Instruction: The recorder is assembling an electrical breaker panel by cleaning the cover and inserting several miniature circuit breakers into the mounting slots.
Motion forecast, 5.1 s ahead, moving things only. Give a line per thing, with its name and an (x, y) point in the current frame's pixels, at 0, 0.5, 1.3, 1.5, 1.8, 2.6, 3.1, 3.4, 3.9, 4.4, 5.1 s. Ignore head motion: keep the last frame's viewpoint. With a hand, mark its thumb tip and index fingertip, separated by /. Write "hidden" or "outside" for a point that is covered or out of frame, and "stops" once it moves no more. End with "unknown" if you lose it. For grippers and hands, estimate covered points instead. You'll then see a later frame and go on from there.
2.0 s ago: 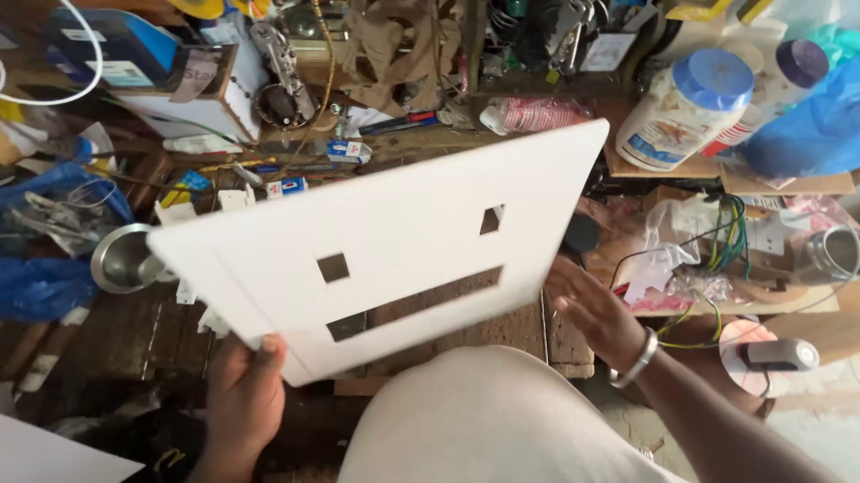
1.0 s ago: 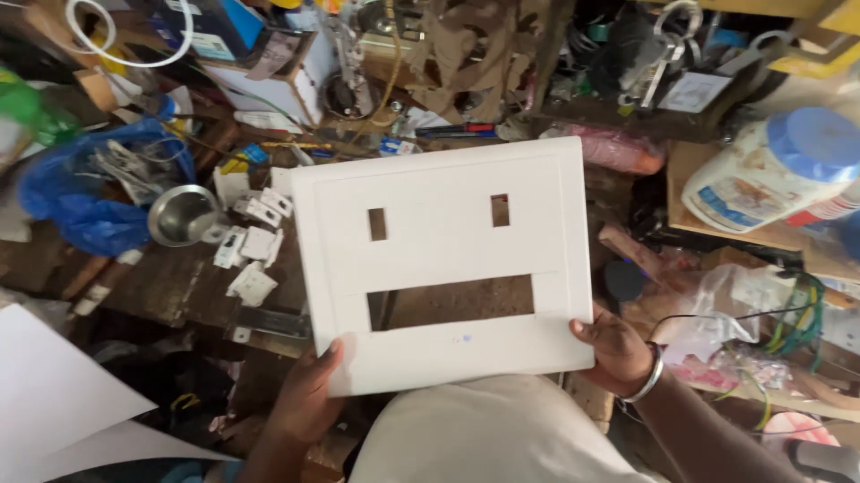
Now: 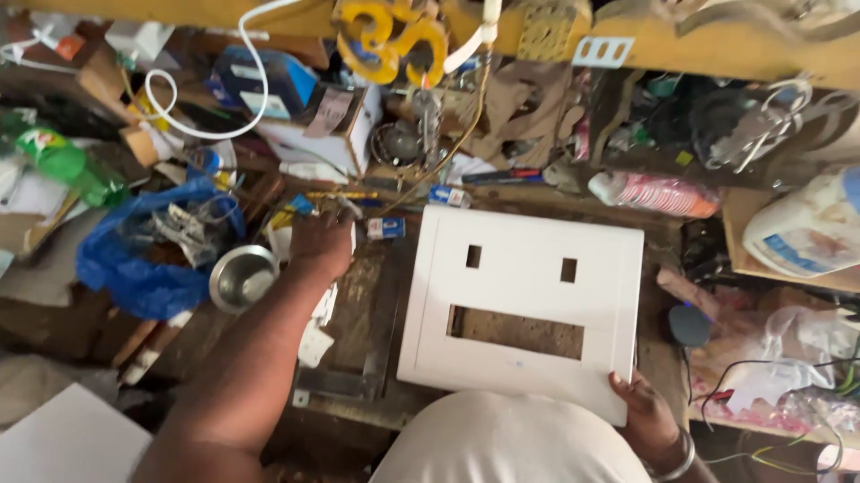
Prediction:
white single circuit breaker: (347, 233) (369, 220) (459, 312) (450, 307) (446, 303) (453, 316) (451, 318) (454, 313) (453, 313) (454, 312) hidden
white single circuit breaker: (328, 255) (328, 255) (328, 255) (328, 255) (328, 255) (328, 255) (328, 255) (328, 255) (368, 253) (407, 250) (471, 298)
left hand: (348, 252)/(349, 216) (377, 240)/(355, 197) (467, 347)/(463, 283) (460, 343)/(455, 280) (452, 336)/(451, 276) (451, 350)/(454, 300) (444, 348)/(446, 304) (399, 303)/(395, 269) (331, 253)/(332, 249) (397, 259)/(386, 229) (490, 326)/(467, 276)
right hand: (615, 375)/(593, 365) (606, 359)/(593, 346) (642, 365)/(613, 351) (651, 366)/(620, 349) (653, 369)/(623, 356) (665, 374)/(635, 361) (666, 376)/(637, 360) (670, 374)/(637, 361) (668, 372)/(640, 361) (663, 381)/(627, 363) (659, 381)/(625, 365)

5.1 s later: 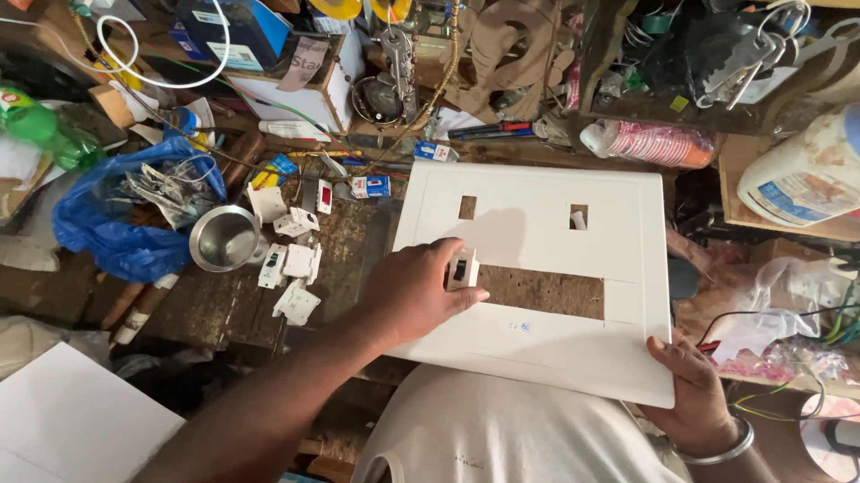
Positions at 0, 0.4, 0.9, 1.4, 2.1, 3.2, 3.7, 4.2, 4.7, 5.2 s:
white panel cover with cutouts: (529, 275) (529, 273) (531, 276) (532, 276) (527, 275) (546, 262) (543, 266) stops
white single circuit breaker: (462, 271) (458, 268) (467, 277) (465, 281) (462, 282) hidden (478, 282) (476, 278) (474, 280) hidden
white single circuit breaker: (302, 262) (302, 262) (302, 262) (308, 268) (372, 232) (523, 281) (508, 283) (498, 283) (496, 284) hidden
white single circuit breaker: (273, 266) (273, 266) (273, 266) (273, 266) (273, 266) (273, 266) (273, 266) (273, 266) (306, 261) (490, 279)
left hand: (484, 297)/(457, 245) (474, 287)/(454, 259) (479, 305)/(457, 254) (318, 242)/(312, 239) (378, 256)/(366, 202) (509, 325)/(520, 253) (490, 313)/(493, 256) (289, 258)/(296, 247) (286, 247)/(295, 229) (485, 322)/(492, 232)
right hand: (658, 341)/(623, 326) (658, 343)/(625, 320) (657, 347)/(625, 325) (662, 343)/(628, 321) (657, 344)/(622, 323) (684, 351)/(648, 327) (680, 354)/(649, 322) (678, 350)/(646, 321) (674, 355)/(643, 326) (673, 352)/(643, 319)

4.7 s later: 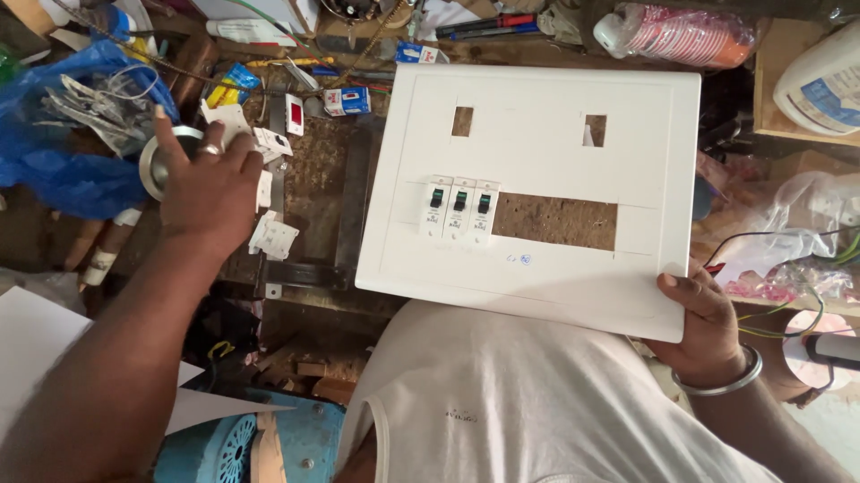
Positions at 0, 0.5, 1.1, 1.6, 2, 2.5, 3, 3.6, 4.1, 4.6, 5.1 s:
white panel cover with cutouts: (532, 196) (531, 196) (535, 196) (534, 200) (538, 198) (529, 197) (516, 205) (529, 202) stops
white single circuit breaker: (482, 211) hidden hidden hidden (481, 212) (475, 212) (466, 218) hidden hidden hidden (478, 213)
white single circuit breaker: (262, 189) (476, 203) (514, 208) (506, 215) (506, 215) (499, 215) (490, 221) hidden hidden (505, 211) (502, 216)
white single circuit breaker: (273, 236) (273, 236) (273, 236) (273, 236) (273, 236) (284, 227) (372, 193) (537, 205) (527, 210) (531, 219) (525, 219)
left hand: (243, 175)/(252, 153) (470, 253)/(478, 149) (506, 263)/(527, 168) (504, 267)/(518, 180) (428, 215)/(421, 155) (297, 245)/(260, 208) (373, 203)/(363, 138) (554, 250)/(538, 179) (559, 250)/(526, 188) (521, 238)/(501, 180) (290, 148)/(290, 137)

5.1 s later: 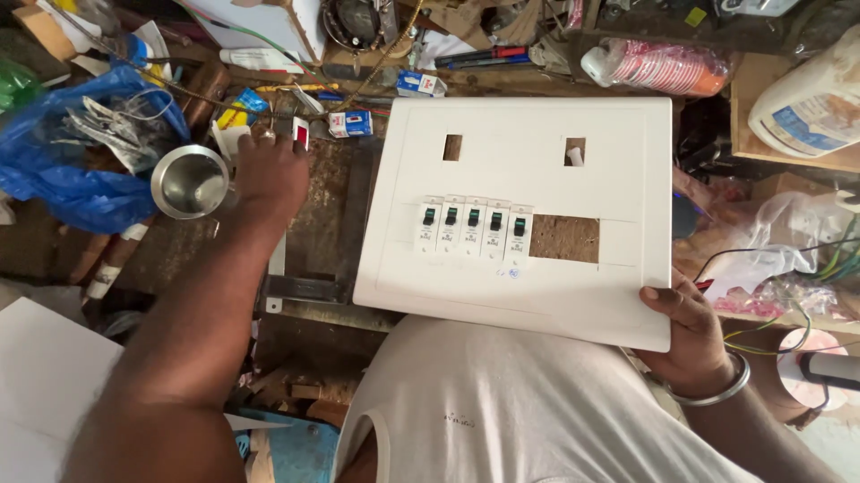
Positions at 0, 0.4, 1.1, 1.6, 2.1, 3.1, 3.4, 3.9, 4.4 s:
white single circuit breaker: (286, 164) (298, 164) (539, 214) (546, 222) (543, 231) (536, 236) (543, 230) stops
white double-pole circuit breaker: (228, 140) (228, 140) (228, 140) (228, 140) (228, 140) (250, 145) (264, 139) (271, 136) (334, 176)
left hand: (292, 166)/(293, 156) (303, 184)/(290, 151) (557, 233)/(547, 205) (574, 219)/(551, 206) (566, 248)/(545, 211) (248, 150)/(223, 117) (268, 146)/(239, 118) (269, 169)/(264, 105) (314, 188)/(352, 186)

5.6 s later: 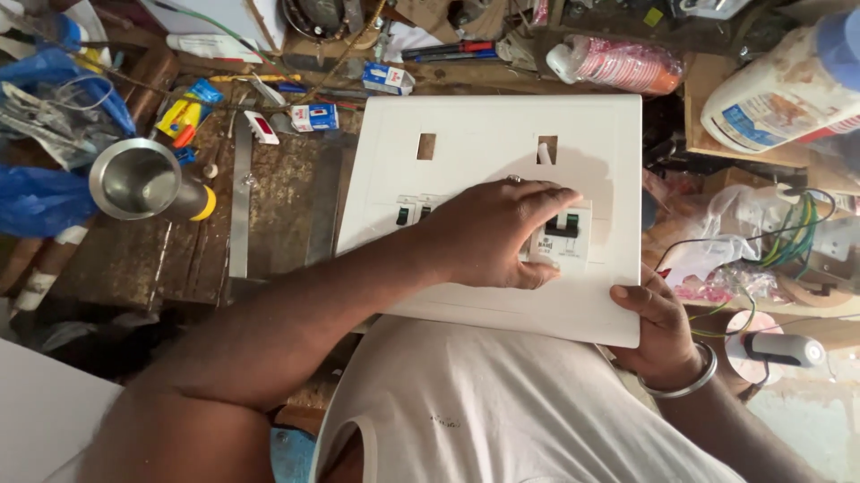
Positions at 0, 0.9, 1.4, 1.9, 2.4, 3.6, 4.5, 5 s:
white panel cover with cutouts: (492, 212) (494, 208) (495, 208) (498, 209) (504, 203) (472, 214) (470, 211) (468, 206)
white single circuit breaker: (402, 217) (401, 220) (401, 221) (405, 207) (411, 217) (383, 242) stops
white single circuit breaker: (425, 211) (424, 214) (424, 216) (429, 217) (435, 217) (408, 239) stops
white single circuit breaker: hidden hidden hidden hidden (459, 219) (433, 238) stops
white single circuit breaker: hidden hidden hidden hidden (483, 221) (458, 236) stops
white double-pole circuit breaker: (562, 233) (559, 232) (555, 231) (556, 232) (574, 230) (531, 237) (535, 232) (537, 230)
left hand: (549, 276)/(574, 191) (551, 282)/(563, 206) (550, 294)/(564, 192) (515, 268)/(507, 193) (371, 165)/(333, 129) (367, 222)/(369, 195) (371, 227)/(366, 197) (367, 229)/(359, 191)
right hand: (623, 290)/(592, 267) (625, 293)/(593, 270) (625, 293)/(596, 265) (627, 292)/(593, 263) (643, 291)/(607, 260) (540, 279)/(524, 204) (545, 286)/(531, 203) (578, 279)/(577, 202)

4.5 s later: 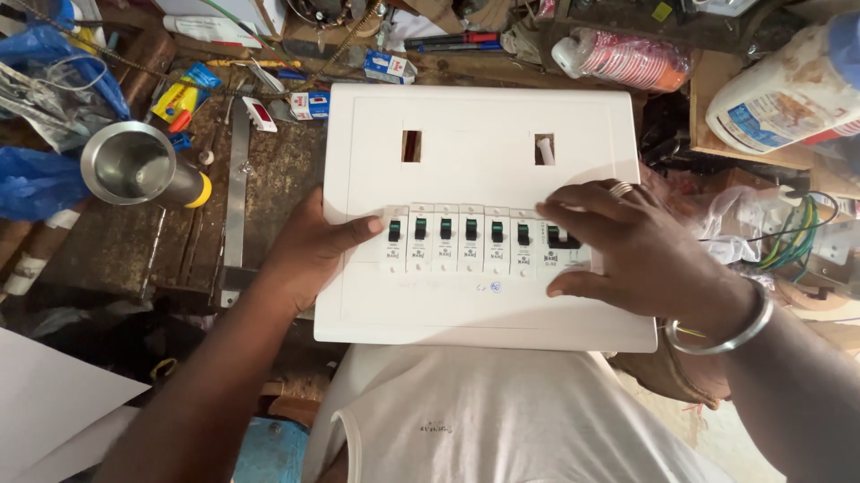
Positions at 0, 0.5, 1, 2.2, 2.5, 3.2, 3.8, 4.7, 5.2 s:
white panel cover with cutouts: (482, 212) (480, 207) (483, 204) (480, 208) (477, 208) (478, 204) (469, 208) stops
left hand: (379, 223)/(373, 190) (376, 225)/(367, 184) (383, 225)/(364, 183) (385, 230)/(367, 182) (385, 231)/(365, 186) (360, 216)/(356, 178) (349, 220)/(349, 184) (335, 241)/(367, 228) (355, 236)/(355, 194)
right hand: (554, 293)/(545, 208) (587, 288)/(592, 210) (585, 277)/(597, 208) (586, 284)/(591, 218) (584, 286)/(587, 223) (585, 278)/(595, 205) (591, 242)/(615, 172) (588, 251)/(585, 213) (589, 246)/(586, 207)

